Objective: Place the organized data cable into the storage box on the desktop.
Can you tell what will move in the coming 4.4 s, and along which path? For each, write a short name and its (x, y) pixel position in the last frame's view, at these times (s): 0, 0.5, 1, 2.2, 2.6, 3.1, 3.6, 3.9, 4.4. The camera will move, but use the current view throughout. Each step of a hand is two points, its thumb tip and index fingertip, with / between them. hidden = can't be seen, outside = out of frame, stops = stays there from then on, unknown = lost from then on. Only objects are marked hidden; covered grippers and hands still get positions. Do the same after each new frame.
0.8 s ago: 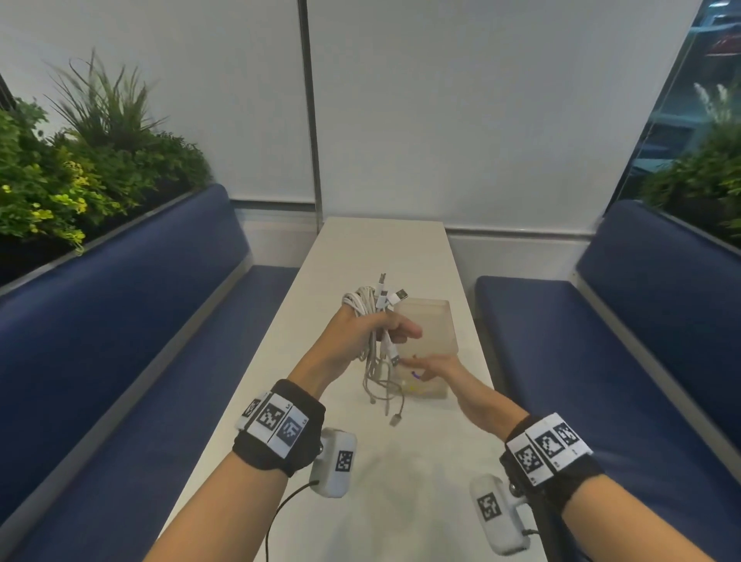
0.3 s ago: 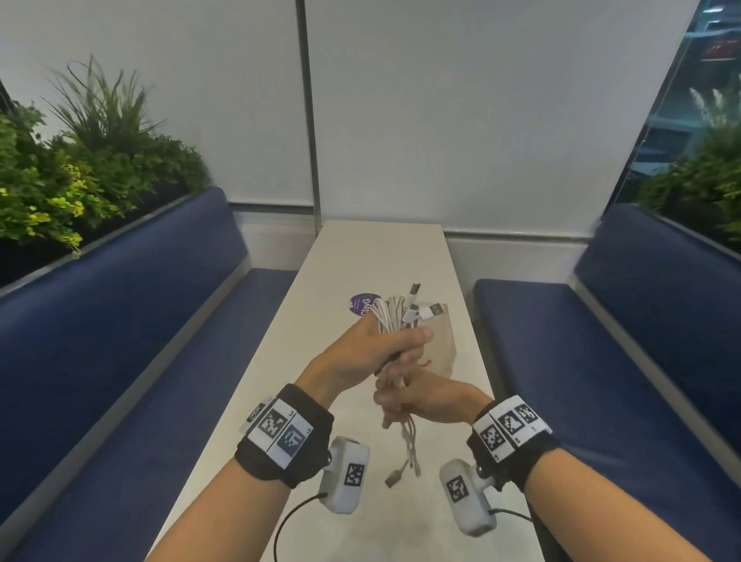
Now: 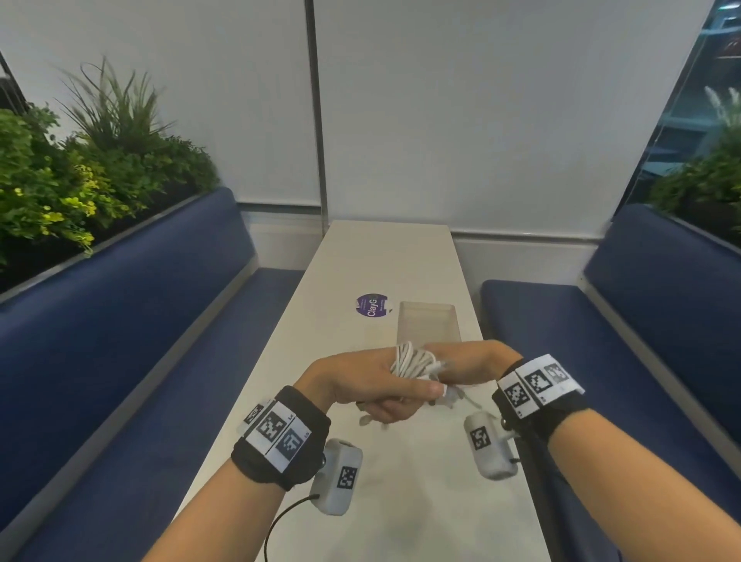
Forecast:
bundle of white data cables: (411, 371) (387, 380) (374, 369) (323, 418) (348, 388) (429, 364) (449, 379) (438, 389) (436, 392)
translucent storage box with drawer: (428, 329) (428, 329) (428, 329) (426, 342) (434, 351) (445, 352) (451, 341) (446, 340) (444, 334)
left hand: (446, 390)/(401, 406) (416, 332)/(401, 383) (397, 328)/(419, 362) (347, 424)/(340, 444) (375, 394)/(362, 412) (452, 384)/(426, 389) (464, 382)/(446, 392) (459, 391)/(456, 407) (454, 395)/(437, 385)
right hand: (411, 389)/(411, 397) (413, 343)/(401, 349) (388, 392)/(397, 346) (419, 362)/(420, 368) (425, 378)/(423, 382) (434, 399)/(432, 393) (476, 364)/(453, 376) (449, 358)/(445, 375) (446, 360)/(447, 372)

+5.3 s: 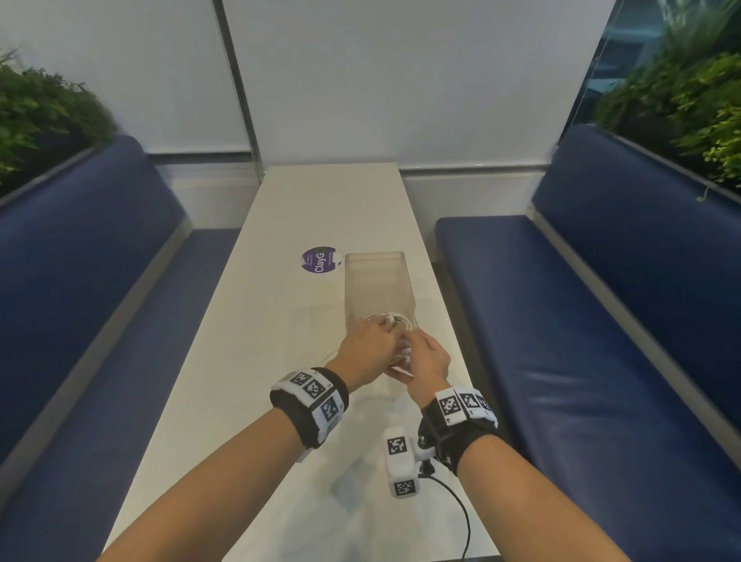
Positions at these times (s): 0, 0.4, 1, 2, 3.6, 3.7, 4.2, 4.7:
bundle of white data cables: (393, 333) (394, 331) (395, 327) (392, 332) (388, 318) (390, 318) (386, 310) (386, 307)
left hand: (396, 343)/(400, 328) (393, 330)/(394, 329) (400, 329)/(396, 327) (386, 335)/(400, 339) (397, 338)/(384, 339) (399, 335)/(387, 332) (410, 331)/(405, 333) (388, 325)/(381, 331)
right hand: (401, 334)/(406, 329) (398, 335)/(406, 331) (396, 336)/(404, 332) (405, 336)/(399, 337) (385, 354)/(389, 353) (386, 356)/(388, 353) (391, 358)/(389, 351) (383, 350)/(386, 344)

